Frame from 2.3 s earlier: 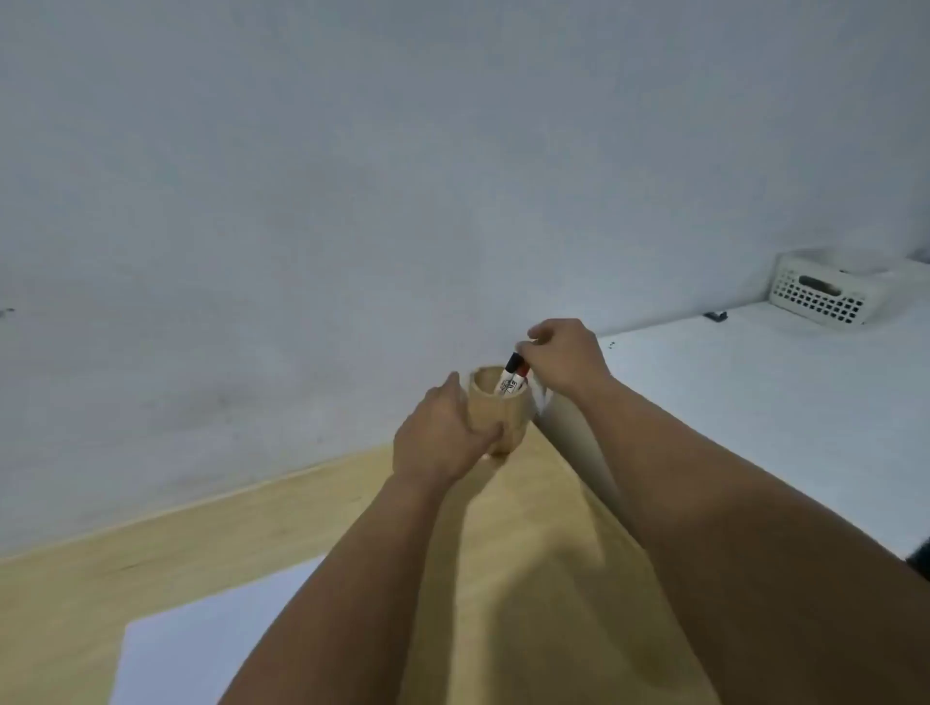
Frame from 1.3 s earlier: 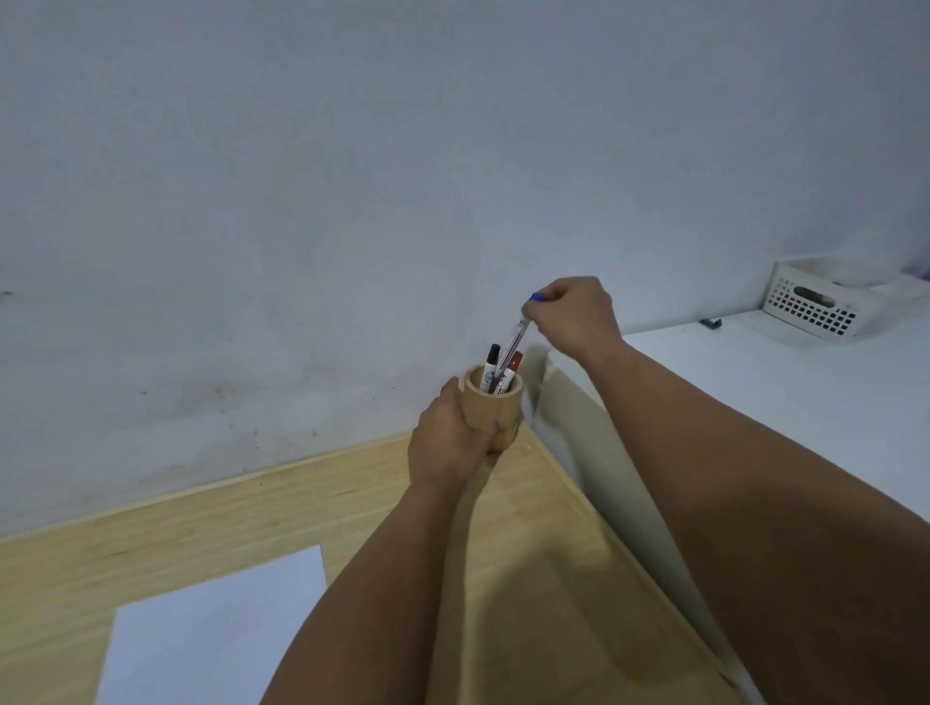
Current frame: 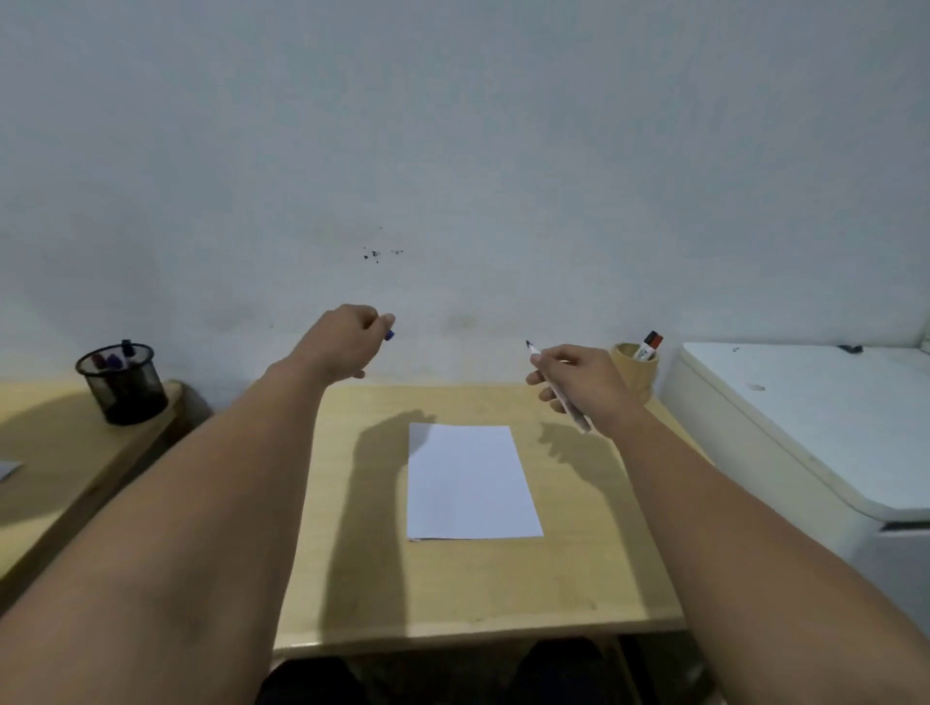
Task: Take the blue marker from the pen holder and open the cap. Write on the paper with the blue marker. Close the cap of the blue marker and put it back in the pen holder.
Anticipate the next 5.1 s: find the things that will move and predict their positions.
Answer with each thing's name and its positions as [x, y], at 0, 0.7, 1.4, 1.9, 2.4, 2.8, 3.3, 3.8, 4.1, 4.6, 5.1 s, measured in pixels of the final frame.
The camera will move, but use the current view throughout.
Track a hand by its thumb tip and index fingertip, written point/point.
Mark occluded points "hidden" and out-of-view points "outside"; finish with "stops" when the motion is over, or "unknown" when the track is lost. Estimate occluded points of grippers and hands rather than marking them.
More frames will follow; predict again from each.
blue marker: [559, 390] [541, 349] [475, 400] [439, 406] [446, 413] [444, 411] [440, 410] [440, 411] [443, 408] [426, 384] [426, 402]
blue marker cap: [388, 334] [382, 432] [374, 431] [374, 431] [374, 431] [374, 431] [374, 431] [374, 431] [374, 431] [387, 408] [403, 384]
left hand: [386, 312]/[378, 345] [377, 430]/[374, 428] [422, 495]/[413, 445] [431, 502]/[414, 444] [430, 515]/[405, 444] [420, 543]/[399, 451] [423, 543]/[400, 452] [423, 543]/[400, 452] [425, 534]/[405, 460] [377, 426]/[379, 429] [396, 380]/[396, 375]
right hand: [535, 362]/[534, 369] [514, 357]/[512, 350] [449, 386]/[444, 409] [415, 399]/[411, 415] [424, 414]/[424, 427] [421, 416]/[421, 426] [417, 417]/[419, 430] [417, 419]/[422, 430] [412, 399]/[418, 411] [454, 387]/[430, 366] [430, 408]/[427, 404]

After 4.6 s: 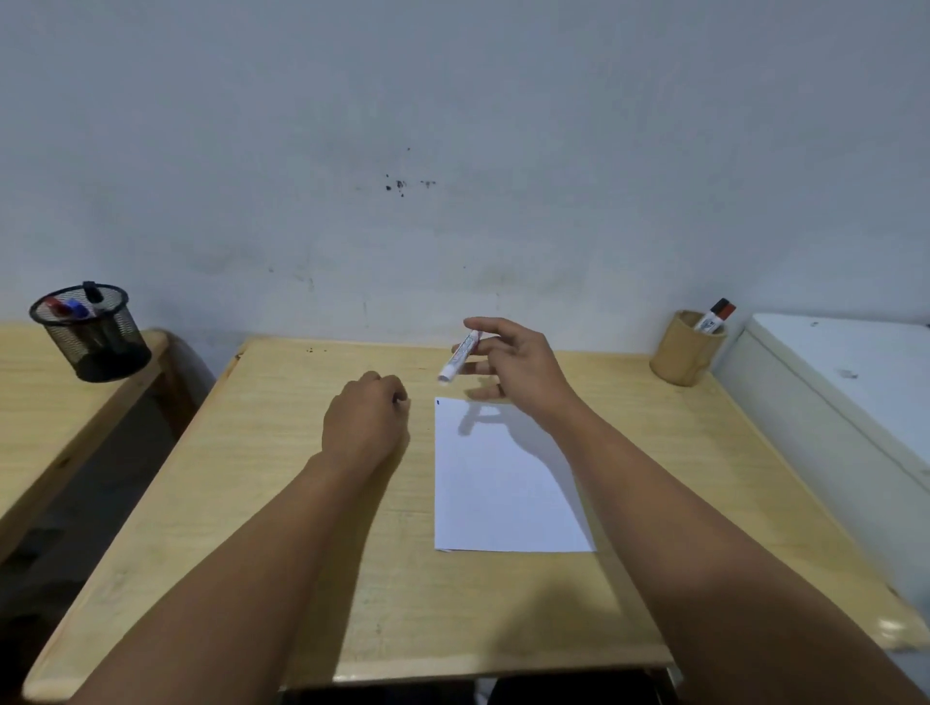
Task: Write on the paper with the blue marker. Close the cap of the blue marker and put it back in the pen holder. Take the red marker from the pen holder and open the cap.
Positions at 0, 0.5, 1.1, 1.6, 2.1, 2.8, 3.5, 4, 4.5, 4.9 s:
blue marker: [461, 353] [460, 375] [554, 369] [745, 281] [708, 308] [698, 311] stops
blue marker cap: [412, 379] [433, 352] [539, 354] [775, 237] [719, 287] [703, 298] stops
red marker: [716, 321] [716, 321] [716, 321] [716, 321] [721, 319] [727, 317] [677, 334] [556, 326] [591, 323] [576, 343]
red marker cap: [727, 311] [727, 311] [727, 311] [727, 311] [733, 306] [741, 299] [641, 300] [466, 299] [441, 349] [426, 381]
left hand: [398, 398]/[399, 400] [425, 348]/[426, 342] [541, 346]/[537, 336] [716, 361]/[672, 316] [724, 355]/[692, 313] [712, 360]/[688, 318] [651, 274]/[635, 315] [468, 267]/[474, 305] [397, 396]/[390, 397] [415, 409]/[398, 389]
right hand: [494, 358]/[465, 332] [465, 384]/[460, 377] [554, 373]/[548, 360] [754, 264]/[771, 256] [719, 296]/[733, 292] [725, 301]/[736, 309] [644, 313]/[648, 311] [554, 337]/[559, 351] [590, 320]/[567, 306] [553, 318]/[541, 342]

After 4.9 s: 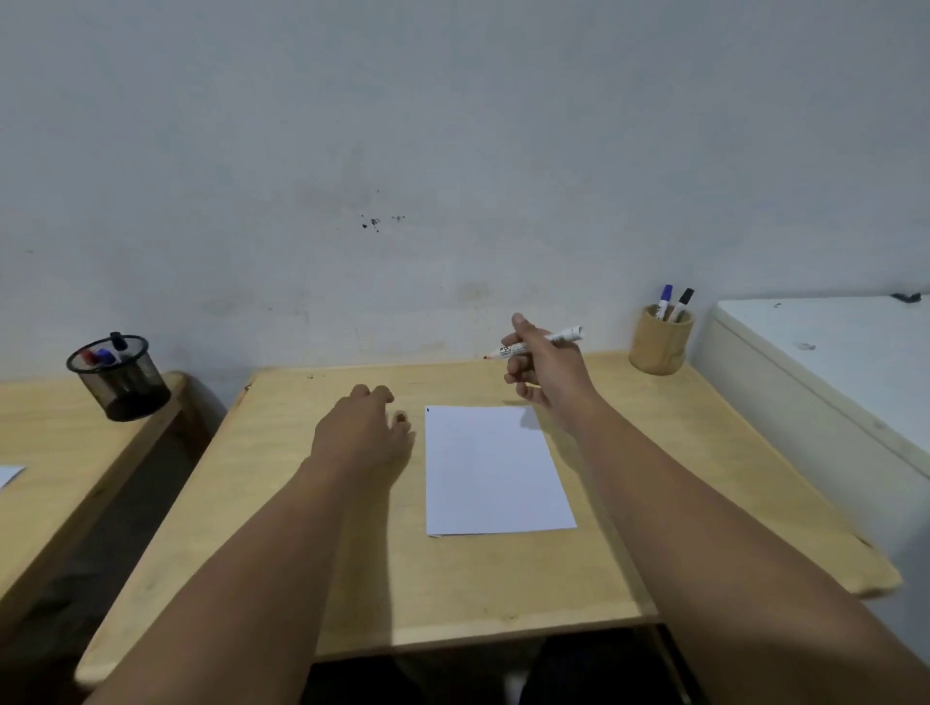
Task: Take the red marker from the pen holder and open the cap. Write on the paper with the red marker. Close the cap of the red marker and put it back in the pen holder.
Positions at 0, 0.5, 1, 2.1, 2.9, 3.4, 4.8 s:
red marker: [538, 342] [489, 376] [457, 385] [460, 387] [475, 361] [496, 383] [701, 264]
red marker cap: [409, 389] [401, 422] [401, 422] [401, 422] [401, 422] hidden [718, 230]
left hand: [404, 418]/[389, 402] [458, 511]/[441, 461] [449, 506]/[425, 448] [449, 531]/[407, 442] [403, 420]/[389, 390] [395, 397]/[401, 391] [657, 329]/[624, 299]
right hand: [515, 322]/[508, 344] [455, 370]/[454, 387] [419, 374]/[433, 397] [435, 398]/[438, 412] [428, 351]/[443, 376] [484, 356]/[473, 347] [705, 253]/[714, 253]

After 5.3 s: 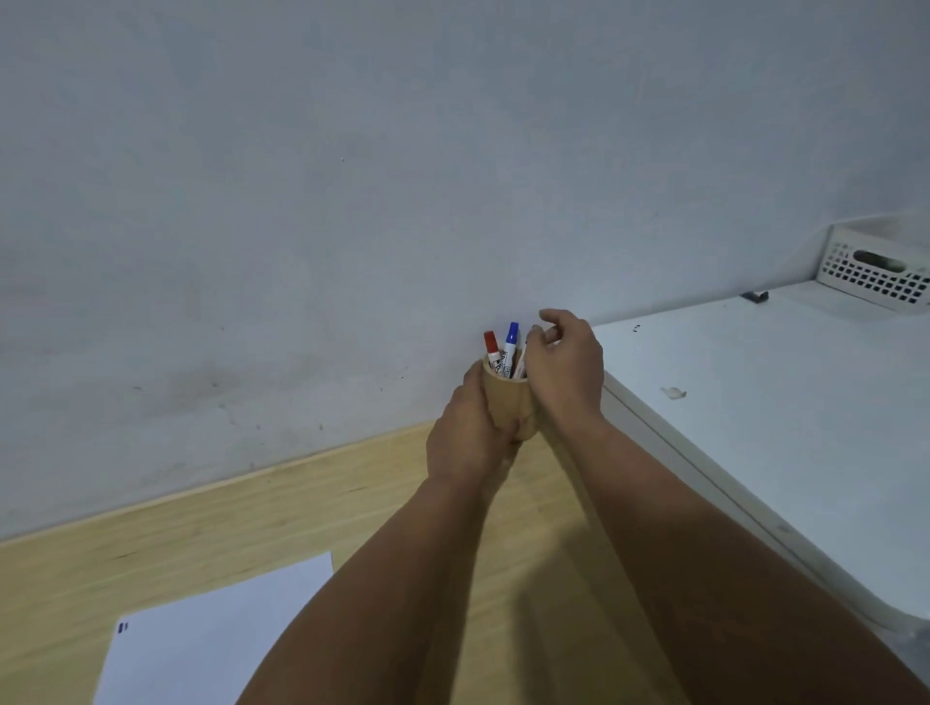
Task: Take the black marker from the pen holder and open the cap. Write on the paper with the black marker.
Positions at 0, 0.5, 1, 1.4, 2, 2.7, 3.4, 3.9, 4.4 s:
black marker: [523, 359] [533, 329] [402, 393] [213, 599] [234, 569] [297, 525] [186, 581] [204, 552] [187, 563]
black marker cap: [537, 314] [545, 291] [361, 363] [102, 551] hidden hidden [14, 700] stops
left hand: [528, 414]/[500, 363] [510, 415]/[471, 361] [297, 348]/[313, 427] [59, 520]/[106, 585] outside outside outside outside outside
right hand: [535, 325]/[532, 318] [537, 303]/[539, 305] [385, 383]/[364, 380] [99, 603]/[106, 608] [208, 561]/[194, 526] [224, 522]/[221, 538] [96, 591]/[116, 618] [140, 580]/[146, 608] [135, 597]/[124, 641]

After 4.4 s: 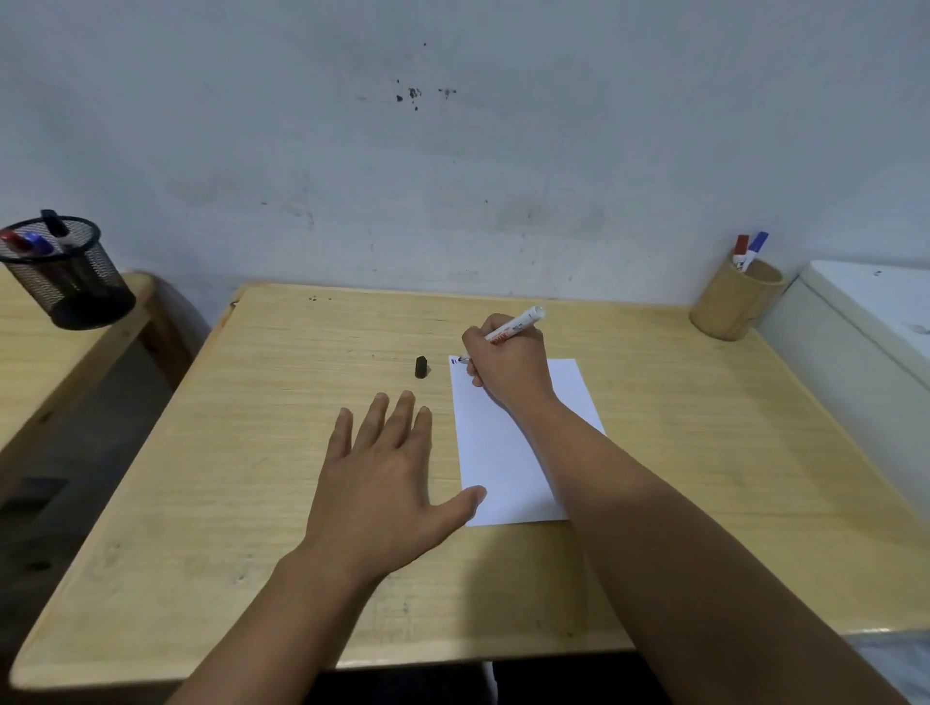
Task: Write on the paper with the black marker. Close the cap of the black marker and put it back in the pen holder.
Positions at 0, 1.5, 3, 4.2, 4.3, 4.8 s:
black marker: [507, 330] [514, 329] [497, 331] [631, 302] [677, 296] [893, 209]
black marker cap: [421, 366] [421, 366] [443, 315] [614, 283] [669, 273] outside
left hand: [479, 486]/[425, 403] [481, 491]/[425, 401] [432, 308]/[437, 303] [612, 276]/[611, 279] [678, 258]/[673, 264] [780, 286]/[734, 241]
right hand: [475, 339]/[484, 357] [467, 318]/[483, 344] [510, 351]/[498, 335] [627, 321]/[626, 310] [659, 315]/[668, 306] [893, 185]/[889, 186]

